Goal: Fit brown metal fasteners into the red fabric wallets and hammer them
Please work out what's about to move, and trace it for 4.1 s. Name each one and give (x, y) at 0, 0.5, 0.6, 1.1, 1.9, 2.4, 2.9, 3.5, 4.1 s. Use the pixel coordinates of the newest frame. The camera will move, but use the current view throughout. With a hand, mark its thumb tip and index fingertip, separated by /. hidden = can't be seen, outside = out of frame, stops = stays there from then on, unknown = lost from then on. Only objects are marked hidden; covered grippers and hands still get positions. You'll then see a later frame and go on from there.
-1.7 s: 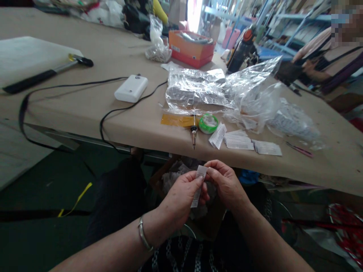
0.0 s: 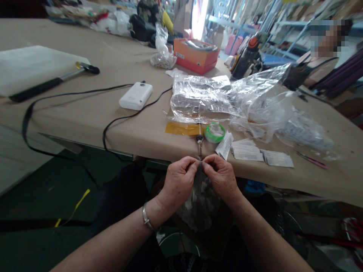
white care label: hidden hidden hidden hidden (228, 159) (222, 182) (224, 187) (228, 186) (221, 190)
white care label: hidden hidden hidden hidden hidden hidden (251, 162) (225, 198) hidden
left hand: (199, 163)/(202, 168) (198, 161)/(201, 166) (198, 162)/(201, 166) (190, 175)/(191, 172) (221, 180)/(221, 184) (228, 174)/(231, 174) (229, 176)/(233, 178) (237, 182)/(239, 182) (228, 181)/(231, 182)
right hand: (203, 165)/(203, 167) (204, 162)/(204, 166) (204, 162)/(203, 166) (227, 166)/(226, 153) (231, 168)/(227, 166) (242, 176)/(241, 162) (253, 170)/(247, 166) (230, 198)/(224, 198) (275, 175)/(272, 165)

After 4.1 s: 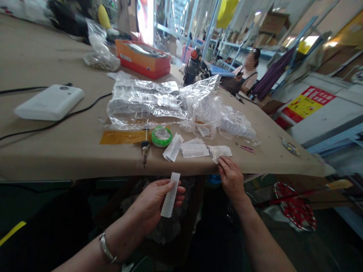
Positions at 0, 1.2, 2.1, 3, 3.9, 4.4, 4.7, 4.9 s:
white care label: (171, 195) (162, 198) (163, 215) (154, 210) (145, 179) (144, 174) stops
white care label: (219, 157) (159, 213) hidden hidden hidden hidden hidden hidden
left hand: (177, 184)/(180, 185) (170, 187)/(171, 188) (172, 200)/(175, 207) (162, 194)/(165, 201) (142, 179)/(146, 181) (141, 175)/(145, 178) stops
right hand: (219, 167)/(217, 159) (169, 214)/(160, 208) (169, 205)/(163, 193) (163, 192)/(162, 178) (148, 178)/(148, 181) (149, 174)/(148, 177) stops

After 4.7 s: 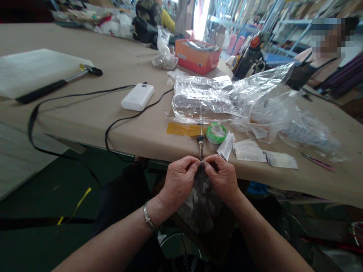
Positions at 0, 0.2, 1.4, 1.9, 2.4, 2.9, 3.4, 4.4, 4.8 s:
white care label: hidden hidden hidden (230, 155) (224, 183) (226, 190) (228, 189) (222, 192) (225, 194)
white care label: hidden hidden hidden hidden hidden (254, 164) (226, 200) hidden hidden
white care label: hidden hidden hidden hidden hidden hidden hidden (279, 160) (301, 175)
left hand: (200, 163)/(202, 168) (200, 162)/(202, 167) (191, 181)/(194, 183) (219, 182)/(220, 187) (229, 175)/(232, 176) (231, 179)/(236, 182) (236, 180)/(239, 182) (229, 183)/(231, 184) (230, 184)/(234, 186)
right hand: (205, 164)/(204, 167) (206, 163)/(204, 166) (235, 153)/(235, 152) (233, 167)/(229, 165) (244, 174)/(246, 159) (257, 173)/(250, 169) (232, 197)/(225, 197) (274, 174)/(278, 162) (287, 181)/(284, 175)

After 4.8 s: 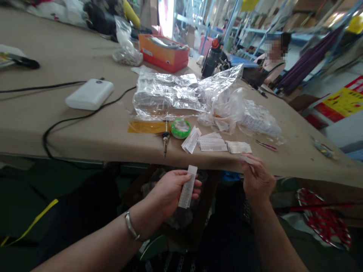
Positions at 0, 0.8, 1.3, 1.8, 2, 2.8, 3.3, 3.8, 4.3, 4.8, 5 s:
white care label: (188, 187) (183, 183) (185, 193) (182, 195) (181, 195) (178, 196) (177, 196) (175, 196) (174, 195) (167, 189) (165, 173)
white care label: (247, 159) (180, 194) hidden hidden hidden hidden hidden hidden hidden hidden hidden
left hand: (193, 176)/(197, 177) (189, 174)/(190, 174) (194, 180)/(197, 184) (192, 183)/(193, 190) (193, 184)/(192, 190) (191, 181)/(191, 186) (189, 180)/(189, 188) (188, 183)/(186, 193) (185, 181)/(184, 191) (177, 178)/(178, 187) (170, 173)/(172, 184)
right hand: (239, 166)/(236, 160) (187, 195)/(180, 192) (193, 177)/(195, 178) (190, 182)/(189, 171) (190, 183)/(185, 173) (188, 184)/(183, 170) (187, 180)/(186, 176) (187, 180)/(186, 172) (185, 180)/(184, 172) (176, 175)/(178, 177) (170, 171)/(172, 173)

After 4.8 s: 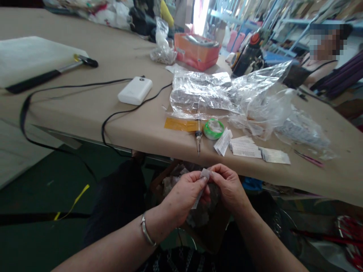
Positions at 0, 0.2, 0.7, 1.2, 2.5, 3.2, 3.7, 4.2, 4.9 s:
white care label: (201, 187) (200, 171) (199, 162) (199, 158) hidden hidden hidden hidden hidden
white care label: hidden hidden hidden hidden (225, 146) (216, 181) (218, 185) (223, 183) (217, 186)
white care label: hidden hidden hidden hidden hidden hidden (247, 158) (219, 193) hidden
left hand: (211, 178)/(211, 187) (206, 172)/(206, 182) (197, 162)/(200, 166) (197, 158)/(200, 165) (193, 173)/(196, 173) (220, 171)/(222, 173) (223, 173)/(227, 175) (233, 177)/(232, 178) (224, 177)/(225, 177)
right hand: (209, 174)/(211, 177) (205, 169)/(206, 172) (202, 162)/(201, 164) (202, 160)/(201, 162) (225, 161)/(222, 153) (237, 169)/(242, 154) (248, 166)/(243, 163) (224, 193)/(219, 193) (262, 170)/(270, 157)

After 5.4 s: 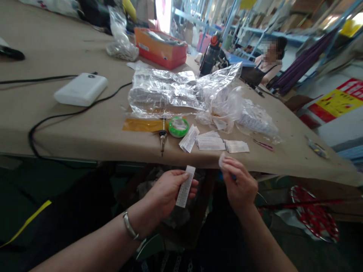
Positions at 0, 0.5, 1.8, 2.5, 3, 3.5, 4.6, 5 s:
white care label: (185, 186) (181, 182) (178, 198) (175, 203) (170, 201) (167, 184) (161, 161) (162, 158)
white care label: (223, 160) (175, 197) hidden hidden hidden hidden hidden hidden
left hand: (192, 175)/(194, 177) (187, 177)/(186, 176) (188, 186)/(191, 191) (187, 191)/(186, 202) (183, 187)/(180, 197) (173, 182)/(172, 197) (157, 162)/(162, 166) (158, 160)/(162, 164)
right hand: (224, 172)/(219, 167) (183, 198)/(175, 198) (185, 180)/(189, 183) (182, 193)/(177, 180) (181, 189)/(179, 175) (172, 180)/(174, 182) (165, 161)/(166, 165) (165, 159)/(166, 163)

